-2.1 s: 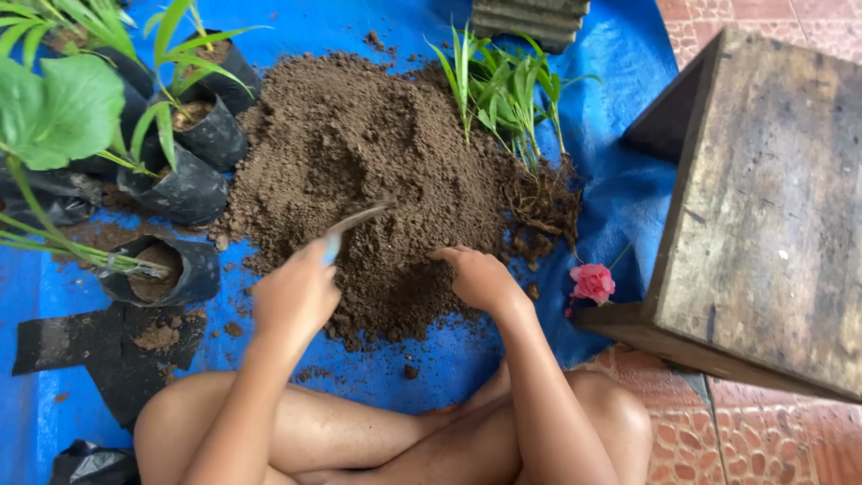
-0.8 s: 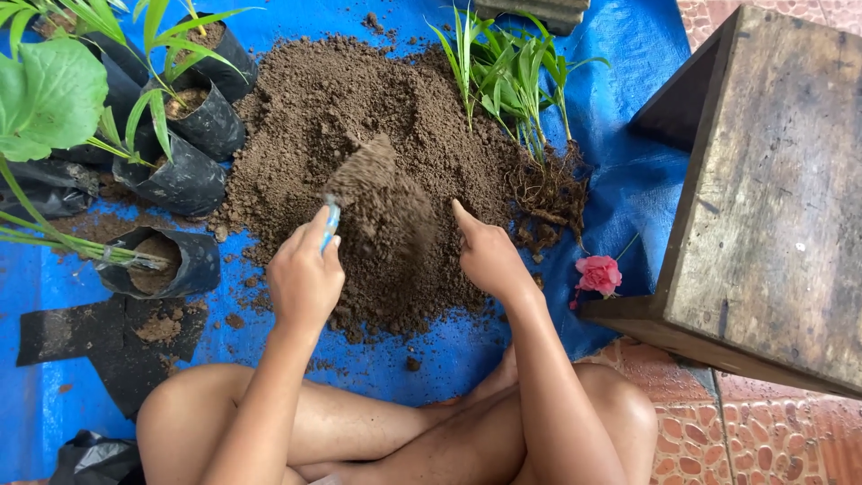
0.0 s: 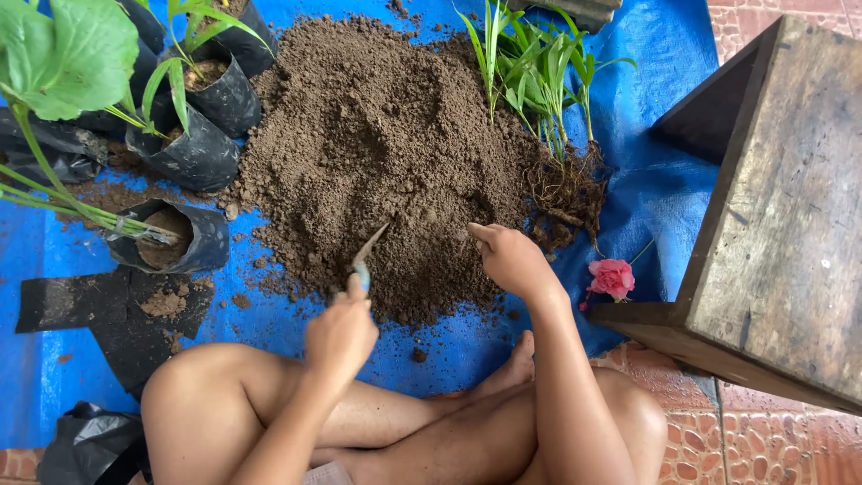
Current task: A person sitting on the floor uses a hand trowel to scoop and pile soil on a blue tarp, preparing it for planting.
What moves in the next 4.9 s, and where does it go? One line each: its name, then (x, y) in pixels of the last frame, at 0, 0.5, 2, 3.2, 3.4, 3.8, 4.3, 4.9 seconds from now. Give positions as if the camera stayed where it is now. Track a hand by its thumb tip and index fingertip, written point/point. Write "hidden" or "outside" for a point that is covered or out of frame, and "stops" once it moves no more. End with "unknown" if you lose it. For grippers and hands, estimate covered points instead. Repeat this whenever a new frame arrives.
metal hand trowel with light blue handle: (362, 259) (393, 281) (361, 211) (354, 216) (337, 265) (401, 371) (355, 283) (380, 317)
left hand: (355, 306)/(350, 278) (389, 289)/(401, 290) (354, 254)/(345, 232) (340, 259)/(336, 233) (317, 317)/(312, 300) (374, 374)/(367, 382) (347, 292)/(336, 290) (350, 356)/(353, 330)
right hand: (486, 240)/(472, 224) (475, 239)/(470, 224) (469, 256)/(458, 242) (461, 258)/(455, 255) (468, 255)/(461, 251) (473, 252)/(464, 246) (475, 250)/(462, 244) (488, 261)/(463, 246)

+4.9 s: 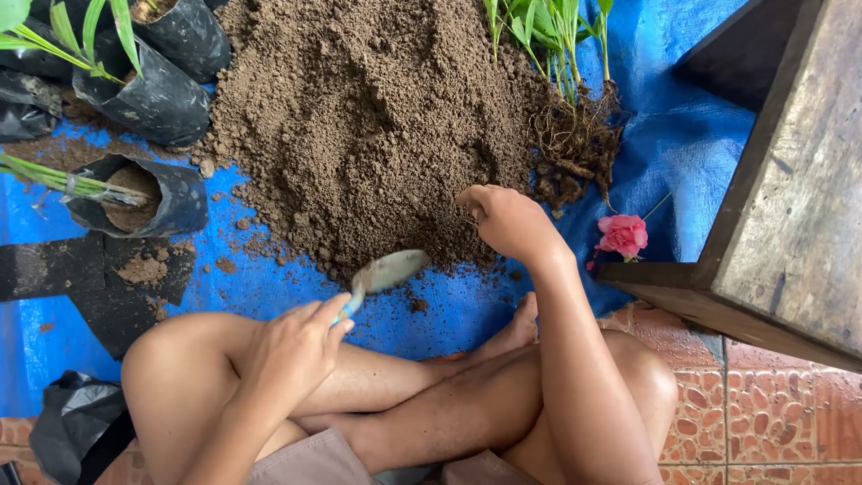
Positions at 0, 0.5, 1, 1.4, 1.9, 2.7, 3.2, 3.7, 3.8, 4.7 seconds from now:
metal hand trowel with light blue handle: (373, 282) (223, 228) (320, 361) (409, 262) (397, 202) (370, 226) (381, 244) (509, 287) (507, 269) (440, 259)
left hand: (342, 323)/(344, 296) (194, 302)/(179, 271) (267, 363)/(270, 366) (374, 263)/(378, 267) (342, 202)/(348, 220) (330, 221)/(327, 239) (352, 281)/(348, 274) (490, 298)/(487, 311) (485, 279)/(484, 297) (422, 262)/(426, 276)

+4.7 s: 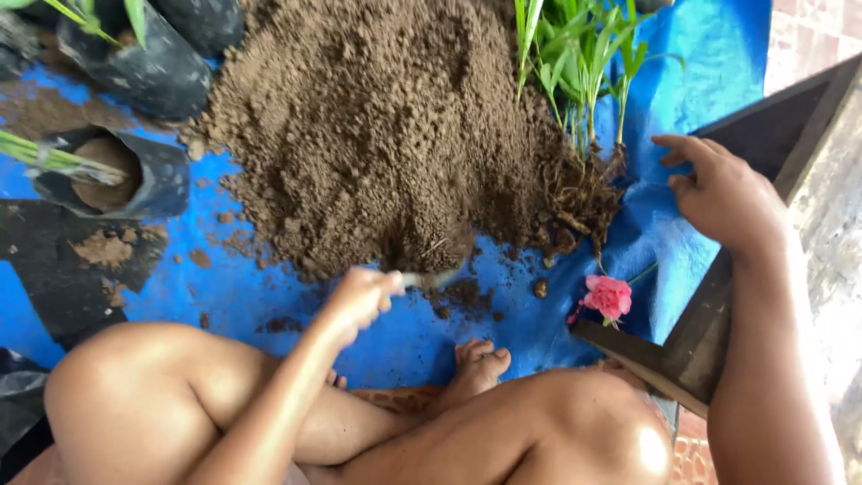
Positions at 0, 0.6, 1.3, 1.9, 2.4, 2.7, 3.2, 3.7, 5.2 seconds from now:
metal hand trowel with light blue handle: (420, 280) (410, 304) (388, 195) (290, 217) (316, 187) (327, 271) (375, 221) (356, 135) (345, 175)
left hand: (400, 281)/(402, 295) (375, 292)/(375, 309) (345, 195)/(362, 214) (291, 273)/(282, 264) (319, 223)/(317, 206) (324, 296)/(326, 314) (377, 223)/(380, 241) (336, 188)/(337, 154) (333, 233)/(334, 196)
right hand: (689, 184)/(663, 139) (693, 186)/(664, 148) (688, 184)/(664, 162) (661, 202)/(654, 192) (614, 206)/(598, 170) (616, 203)/(598, 172) (620, 202)/(596, 171) (622, 199)/(595, 168) (451, 158)/(462, 127)

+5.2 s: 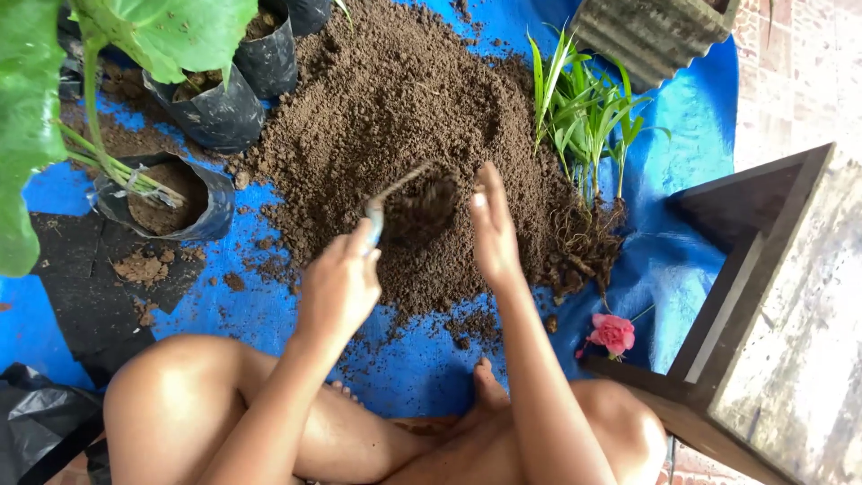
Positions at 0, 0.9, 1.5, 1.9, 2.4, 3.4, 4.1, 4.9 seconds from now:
metal hand trowel with light blue handle: (384, 199) (409, 245) (383, 225) (425, 287) (422, 246) (373, 215) (405, 139) (402, 261)
left hand: (370, 251)/(371, 218) (402, 266)/(400, 255) (365, 279)/(366, 257) (427, 298)/(425, 294) (427, 264)/(422, 244) (384, 222)/(373, 217) (401, 173)/(399, 137) (404, 265)/(401, 261)
right hand: (478, 189)/(484, 165) (492, 198)/(490, 174) (531, 178)/(510, 152) (471, 230)/(472, 204) (510, 175)/(498, 143) (505, 157)/(497, 139) (542, 104)/(518, 72) (467, 202)/(466, 178)

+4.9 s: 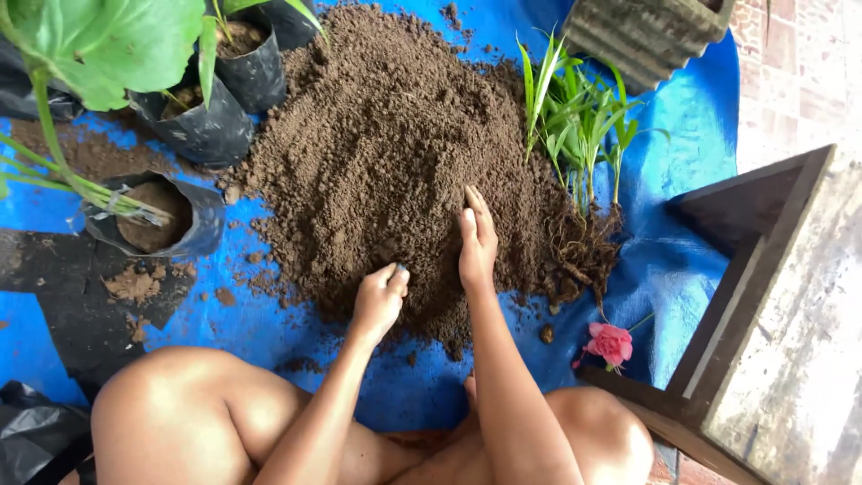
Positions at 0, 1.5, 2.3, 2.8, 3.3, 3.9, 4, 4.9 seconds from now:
metal hand trowel with light blue handle: (403, 269) (411, 275) (359, 158) (352, 211) (387, 191) (353, 177) (326, 226) (393, 188)
left hand: (404, 274)/(402, 269) (418, 284)/(412, 282) (342, 229)/(338, 199) (353, 214)/(352, 216) (384, 203)/(382, 195) (337, 226)/(331, 211) (331, 264)/(323, 261) (399, 205)/(392, 189)
right hand: (468, 211)/(466, 186) (462, 220)/(468, 190) (539, 156)/(523, 118) (490, 129)/(478, 118) (476, 118)/(476, 110) (533, 133)/(507, 137) (512, 166)/(490, 159) (514, 133)/(528, 121)

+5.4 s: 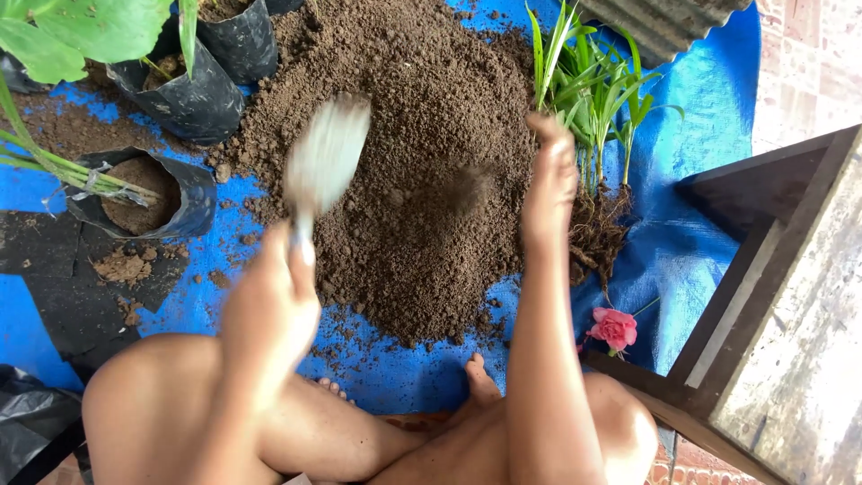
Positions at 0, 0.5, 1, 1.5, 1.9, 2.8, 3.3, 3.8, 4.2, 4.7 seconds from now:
metal hand trowel with light blue handle: (315, 182) (393, 260) (400, 169) (368, 165) (418, 365) (405, 335) (384, 250) (455, 342) (447, 234) (420, 338)
left hand: (304, 259)/(296, 247) (394, 268)/(397, 274) (401, 195)/(398, 177) (326, 208)/(323, 186) (398, 374)/(383, 391) (378, 317)/(370, 342) (368, 232)/(360, 246) (432, 334)/(425, 351) (438, 225)/(434, 245) (397, 328)/(384, 350)
right hand: (550, 147)/(521, 127) (477, 200)/(475, 179) (535, 98)/(539, 90) (461, 198)/(468, 156) (475, 230)/(486, 236) (532, 230)/(502, 202) (520, 229)/(497, 208) (509, 204)/(507, 210) (521, 207)/(520, 209) (525, 190)/(524, 199)

